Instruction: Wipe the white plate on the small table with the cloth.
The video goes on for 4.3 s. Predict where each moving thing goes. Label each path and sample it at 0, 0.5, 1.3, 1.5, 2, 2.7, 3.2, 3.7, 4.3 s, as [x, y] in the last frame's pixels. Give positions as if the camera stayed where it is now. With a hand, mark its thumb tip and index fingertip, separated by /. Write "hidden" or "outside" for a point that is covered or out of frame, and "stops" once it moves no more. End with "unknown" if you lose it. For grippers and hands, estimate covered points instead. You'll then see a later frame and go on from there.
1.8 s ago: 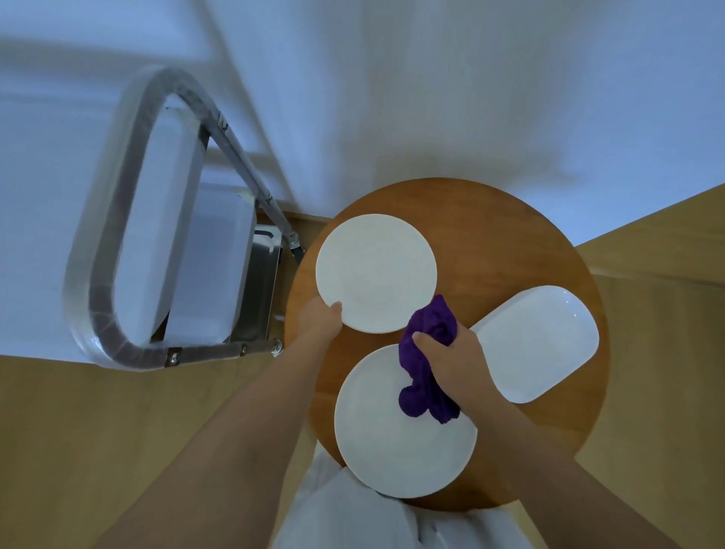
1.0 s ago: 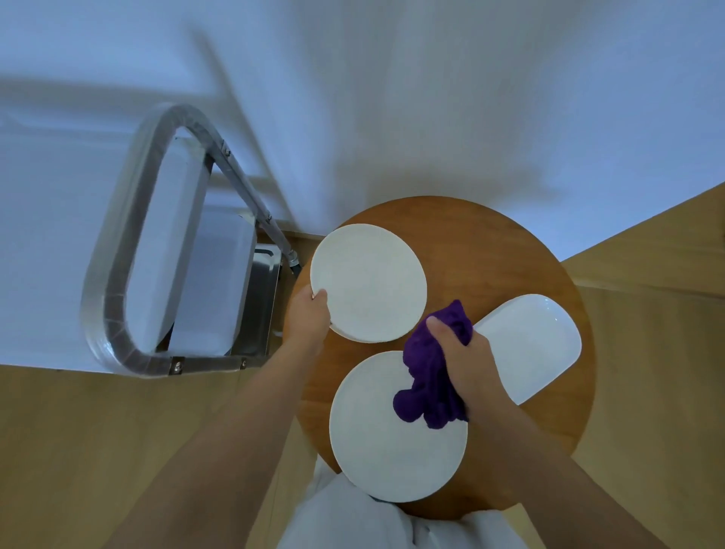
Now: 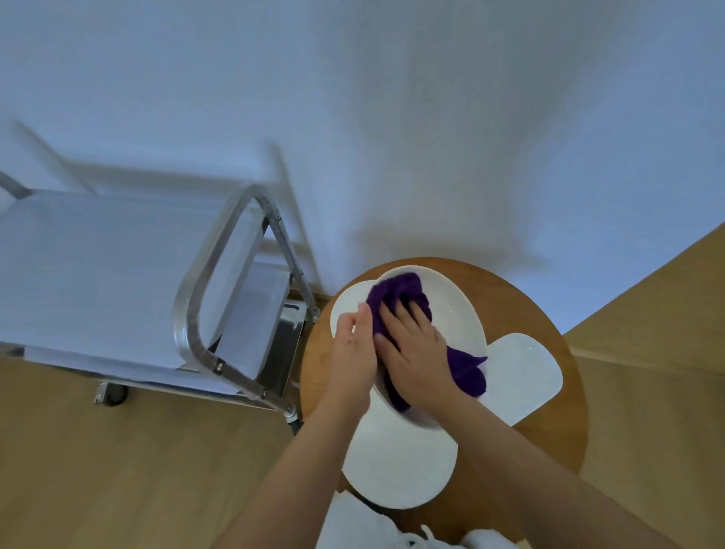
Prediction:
purple cloth: [417, 337] [415, 362] [398, 352] [412, 321] [486, 357] [389, 247] [446, 252] [456, 306] [480, 308]
round white plate: [426, 343] [401, 339] [394, 321] [391, 307] [409, 303] [394, 297] [396, 290] [404, 250] [399, 291]
left hand: [362, 302]/[377, 306] [334, 289]/[352, 315] [335, 258]/[349, 280] [320, 245]/[351, 279] [332, 277]/[351, 293] [344, 261]/[355, 291] [330, 235]/[334, 291] [319, 228]/[354, 233] [357, 236]/[390, 242]
right hand: [382, 328]/[377, 298] [394, 393]/[377, 358] [358, 396]/[352, 348] [391, 351]/[404, 330] [454, 307]/[446, 274] [359, 255]/[359, 213] [447, 216]/[459, 184] [458, 256]/[470, 240] [454, 252]/[450, 270]

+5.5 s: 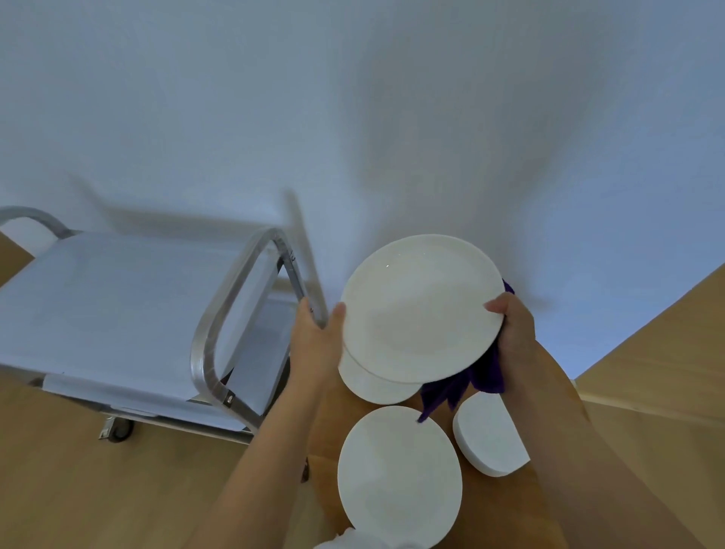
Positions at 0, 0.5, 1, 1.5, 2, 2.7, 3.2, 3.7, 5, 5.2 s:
purple cloth: [473, 376] [426, 345] [414, 397] [465, 390] [472, 308] [412, 431] [464, 444] [440, 452] [403, 380] [411, 379]
round white plate: [423, 308] [391, 326] [386, 333] [392, 327] [387, 331] [385, 403] [396, 471] stops
round white plate: [379, 381] [379, 381] [379, 381] [379, 381] [379, 381] [379, 381] [379, 381] [379, 381] [348, 282] [351, 285]
right hand: [478, 310]/[456, 293] [431, 283]/[398, 293] [400, 288]/[378, 316] [435, 325]/[432, 331] [448, 296]/[452, 316] [401, 441]/[410, 443] [444, 411]/[456, 428] [421, 419]/[428, 433] [395, 350]/[395, 360] [404, 346]/[403, 357]

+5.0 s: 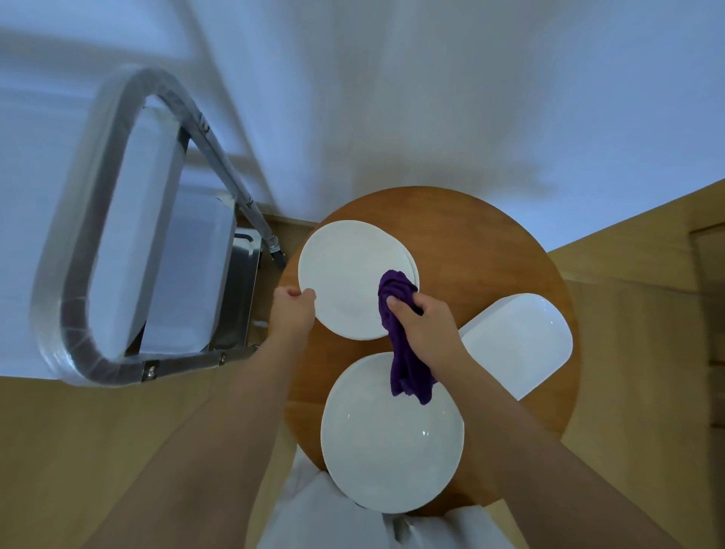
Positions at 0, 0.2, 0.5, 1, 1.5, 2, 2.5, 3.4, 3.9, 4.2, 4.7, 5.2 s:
purple cloth: [403, 337] [417, 341] [424, 334] [486, 307] [482, 326] [520, 353] [577, 275] [609, 403] [578, 402] [611, 316] [556, 290] [546, 331]
round white plate: [356, 280] [364, 296] [400, 347] [549, 441] [651, 453] [588, 391] [675, 436] outside [546, 445] [562, 469] outside [560, 299]
left hand: [307, 288]/[305, 286] [309, 280]/[309, 279] [307, 284]/[318, 291] [359, 278]/[376, 267] [388, 272]/[417, 255] [359, 235]/[394, 216] [498, 248]/[468, 234] [321, 161]/[312, 182] [253, 223]/[308, 250] [365, 186]/[329, 311] [387, 235]/[384, 376] [228, 245]/[325, 238]
right hand: [390, 295]/[390, 309] [407, 294]/[405, 309] [418, 296]/[419, 293] [462, 295]/[508, 244] [426, 307]/[433, 221] [475, 360]/[478, 298] [558, 246]/[574, 152] [535, 375]/[541, 302] [610, 296]/[531, 281] outside/[634, 209] [620, 236]/[590, 112] [613, 231]/[573, 217]

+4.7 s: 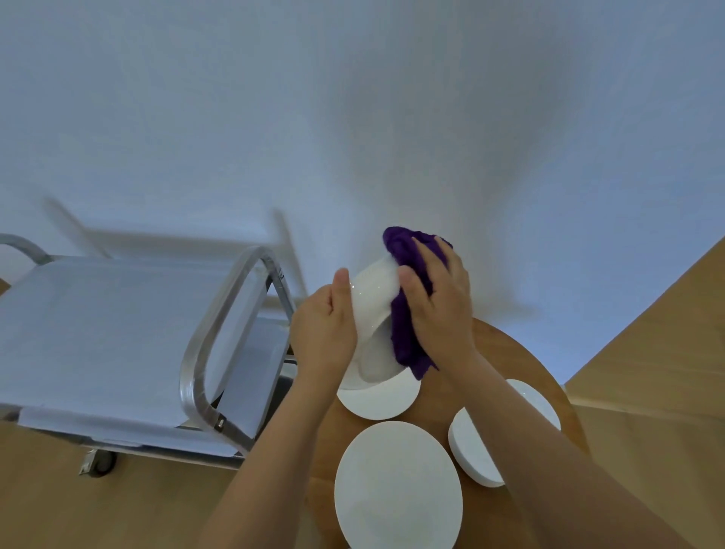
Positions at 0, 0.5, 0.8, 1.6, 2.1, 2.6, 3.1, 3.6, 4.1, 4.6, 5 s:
purple cloth: [412, 294] [437, 333] [477, 333] [428, 365] [462, 390] [479, 394] [470, 394] [381, 344] [426, 426] [437, 452] [429, 463]
round white plate: [383, 319] [380, 274] [391, 327] [397, 297] [416, 323] [418, 321] [380, 314] [405, 345] [386, 416] [394, 490] [395, 502]
left hand: [339, 266]/[341, 316] [296, 272]/[326, 278] [369, 312]/[392, 301] [434, 319]/[437, 333] [437, 387]/[441, 326] [408, 392]/[375, 288] [314, 316]/[344, 305] [353, 314]/[378, 320] [336, 388]/[362, 393] [347, 458]/[366, 468] [346, 485]/[333, 479]
right hand: [408, 264]/[411, 237] [443, 277]/[435, 278] [449, 281]/[437, 289] [429, 300]/[406, 307] [455, 264]/[414, 299] [473, 318]/[445, 315] [441, 332]/[435, 336] [369, 308]/[364, 314] [413, 391]/[411, 396] [433, 416]/[430, 425] [424, 427]/[422, 435]

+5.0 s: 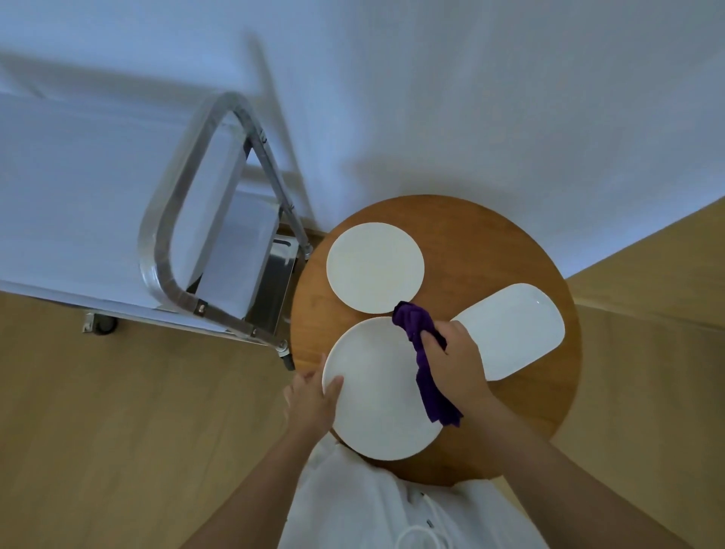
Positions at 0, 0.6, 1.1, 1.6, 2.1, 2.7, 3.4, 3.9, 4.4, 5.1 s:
purple cloth: [426, 363] [409, 323] [408, 300] [418, 299] [408, 272] [414, 254] [460, 294] [406, 264] [408, 326] [505, 312]
round white plate: [375, 267] [375, 267] [375, 267] [373, 246] [385, 256] [446, 292] [432, 284] [445, 305] [400, 293] [411, 311]
left hand: [336, 373]/[323, 364] [332, 287]/[324, 298] [338, 276]/[330, 279] [339, 256]/[339, 262] [329, 243]/[350, 250] [350, 247]/[379, 245] [333, 229]/[362, 228] [347, 238]/[381, 243] [327, 214]/[367, 241] [308, 243]/[343, 262]
right hand: [425, 329]/[422, 336] [413, 291]/[407, 295] [414, 273]/[408, 273] [426, 270]/[417, 271] [410, 263]/[435, 238] [379, 235]/[413, 188] [442, 288]/[448, 250] [375, 252]/[390, 195] [397, 360]/[393, 305] [483, 302]/[472, 278]

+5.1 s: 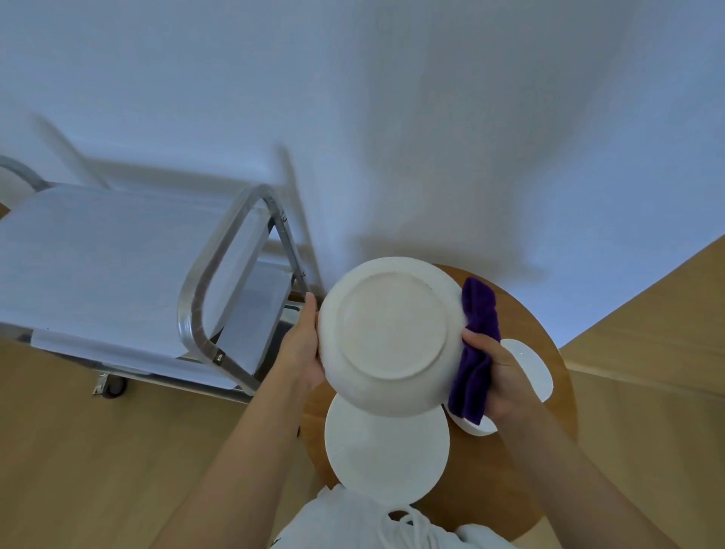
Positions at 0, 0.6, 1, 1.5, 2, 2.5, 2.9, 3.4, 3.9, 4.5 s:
purple cloth: [476, 349] [393, 320] [420, 292] [429, 323] [458, 328] [432, 345] [446, 347] [473, 384] [430, 322] [411, 380]
round white plate: [393, 336] [386, 321] [380, 327] [367, 281] [395, 314] [403, 299] [391, 307] [394, 335] [396, 338] [391, 365]
left hand: [317, 294]/[345, 310] [369, 276]/[376, 318] [374, 279]/[362, 318] [300, 235]/[328, 246] [357, 261]/[385, 267] [433, 334]/[436, 333] [404, 366]/[423, 318] [321, 300]/[346, 307] [341, 303]/[364, 306] [342, 322]/[361, 329]
right hand: [456, 338]/[449, 322] [391, 296]/[401, 264] [425, 244]/[433, 246] [432, 280]/[428, 289] [440, 289]/[432, 293] [429, 294]/[409, 305] [421, 289]/[420, 296] [449, 331]/[437, 338] [411, 302]/[440, 280] [398, 396]/[399, 375]

